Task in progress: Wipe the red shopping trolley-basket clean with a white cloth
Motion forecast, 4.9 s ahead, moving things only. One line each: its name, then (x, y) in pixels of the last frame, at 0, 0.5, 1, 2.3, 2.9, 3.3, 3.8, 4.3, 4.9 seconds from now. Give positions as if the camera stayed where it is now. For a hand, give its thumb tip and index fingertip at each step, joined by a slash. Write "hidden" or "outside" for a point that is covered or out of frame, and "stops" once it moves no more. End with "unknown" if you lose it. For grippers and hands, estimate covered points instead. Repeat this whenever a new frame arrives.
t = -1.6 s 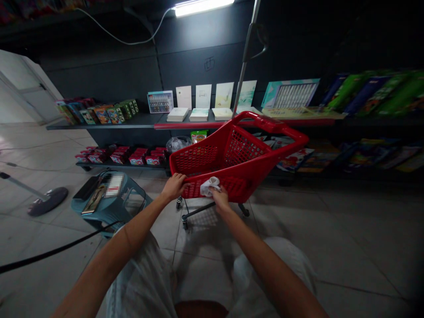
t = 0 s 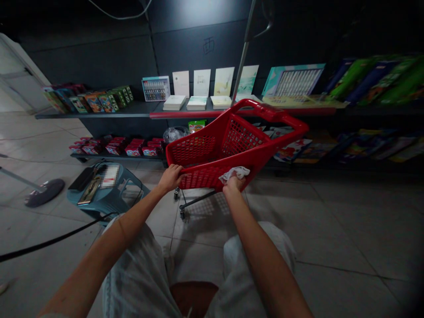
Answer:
white cloth: (234, 174) (224, 177) (222, 176) (212, 179) (189, 186) (199, 181) (251, 166) (194, 181) (238, 173)
right hand: (232, 166)/(232, 167) (222, 172)/(227, 172) (218, 174)/(225, 172) (209, 177)/(214, 175) (187, 186)/(191, 183) (199, 181)/(203, 177) (249, 164)/(257, 162) (190, 183)/(193, 180) (238, 171)/(244, 170)

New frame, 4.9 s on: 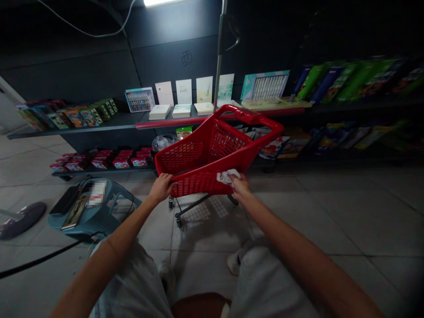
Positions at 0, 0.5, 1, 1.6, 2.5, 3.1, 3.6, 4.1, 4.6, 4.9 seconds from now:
red shopping trolley: (211, 156) (212, 156) (211, 156) (213, 156) (207, 157) (206, 158) (201, 161) (193, 165) (184, 163) (182, 163)
white cloth: (227, 177) (238, 174) (213, 183) (175, 200) (254, 157) (262, 149) (255, 154) (242, 165) (218, 171) (203, 183)
left hand: (177, 183)/(175, 182) (178, 183)/(177, 183) (174, 181)/(173, 178) (175, 183)/(176, 180) (195, 175)/(195, 166) (194, 167)/(190, 169) (177, 162)/(176, 170) (164, 163)/(165, 171) (205, 181)/(205, 169) (185, 173)/(186, 178)
right hand: (227, 175)/(233, 173) (240, 174)/(244, 175) (208, 185)/(211, 182) (172, 201)/(176, 197) (259, 160)/(266, 152) (259, 156)/(262, 142) (251, 163)/(249, 150) (242, 171)/(241, 161) (223, 174)/(219, 164) (207, 186)/(199, 176)

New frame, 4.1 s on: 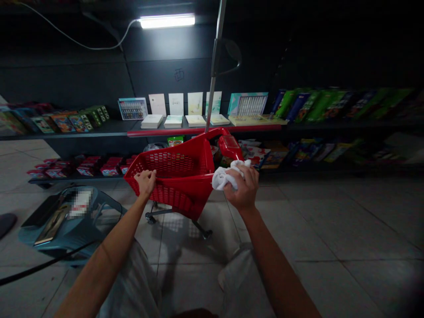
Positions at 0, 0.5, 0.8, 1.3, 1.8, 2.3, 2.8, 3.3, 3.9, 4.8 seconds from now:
red shopping trolley: (182, 174) (174, 172) (172, 173) (169, 172) (176, 170) (182, 172) (183, 171) (181, 174) (173, 172) (169, 176)
white cloth: (227, 176) (205, 180) (191, 192) (182, 199) (191, 185) (178, 187) (185, 184) (201, 165) (156, 185) (195, 164)
left hand: (155, 171)/(155, 179) (194, 190)/(194, 179) (174, 182)/(176, 187) (167, 178)/(165, 186) (165, 173)/(163, 181) (183, 203)/(176, 183) (181, 191)/(177, 187) (163, 192)/(159, 188) (153, 192)/(148, 188) (147, 193)/(142, 190)
right hand: (227, 181)/(226, 172) (209, 183)/(206, 174) (195, 195)/(187, 186) (188, 199)/(178, 193) (200, 181)/(193, 174) (186, 181)/(180, 173) (195, 180)/(187, 172) (209, 160)/(201, 154) (165, 182)/(155, 176) (198, 166)/(196, 160)

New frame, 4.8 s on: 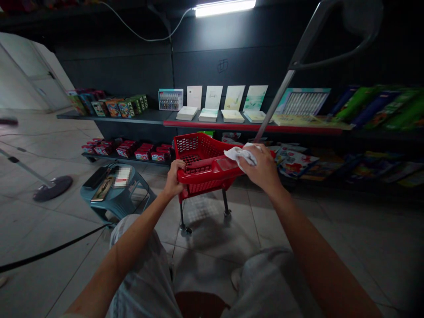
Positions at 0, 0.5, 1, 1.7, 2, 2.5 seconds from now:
white cloth: (238, 155) (248, 154) (224, 157) (221, 155) (219, 155) (230, 156)
left hand: (186, 176)/(182, 173) (183, 172)/(179, 171) (182, 171)/(178, 171) (210, 169)/(205, 166) (207, 170)/(199, 171) (192, 168)/(186, 172)
right hand: (241, 158)/(240, 152) (250, 157)/(249, 152) (225, 159)/(223, 153) (223, 156)/(222, 153) (220, 158)/(221, 154) (231, 160)/(230, 157)

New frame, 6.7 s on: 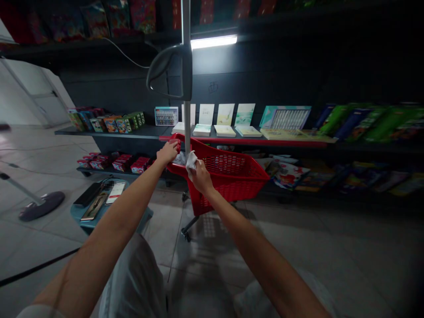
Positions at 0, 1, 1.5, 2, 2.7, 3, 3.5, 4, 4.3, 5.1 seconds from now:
red shopping trolley: (222, 177) (215, 176) (212, 176) (209, 175) (209, 176) (208, 175) stops
white cloth: (191, 162) (223, 176) (218, 176) (216, 177) (211, 178) (197, 173) (205, 178) (232, 182) (240, 184) (208, 178)
left hand: (178, 147)/(178, 143) (173, 146)/(171, 145) (176, 163)/(171, 155) (176, 171)/(153, 162) (175, 170)/(175, 170) (174, 170)/(173, 170) (175, 170)/(174, 170) (176, 169)/(174, 169) (175, 167)/(173, 167) (179, 176)/(173, 169)
right hand: (190, 167)/(191, 160) (229, 181)/(225, 174) (225, 180)/(220, 173) (218, 183)/(219, 174) (212, 179)/(213, 173) (200, 175)/(196, 165) (209, 179)/(205, 172) (232, 181)/(231, 174) (241, 183)/(242, 176) (212, 180)/(209, 173)

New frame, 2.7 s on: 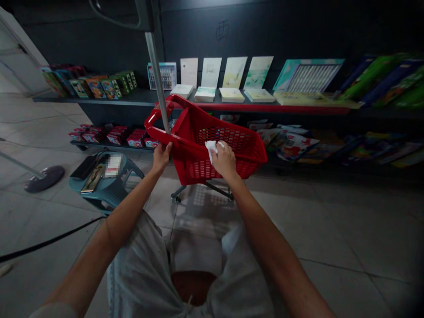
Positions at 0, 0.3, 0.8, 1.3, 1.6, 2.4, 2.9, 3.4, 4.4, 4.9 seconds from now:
white cloth: (211, 149) (195, 144) (204, 149) (233, 154) (241, 155) (208, 149) (238, 158) (224, 153) (208, 151) (246, 160)
left hand: (171, 141)/(171, 141) (170, 141)/(168, 141) (171, 141)/(169, 141) (172, 140)/(170, 141) (170, 138)/(169, 138) (176, 148)/(169, 141) stops
right hand: (212, 151)/(213, 144) (199, 147)/(195, 135) (208, 151)/(205, 143) (234, 152)/(232, 145) (243, 154)/(244, 147) (212, 152)/(209, 144) (240, 156)/(240, 151) (227, 154)/(226, 145) (211, 152)/(209, 144) (248, 158)/(246, 152)

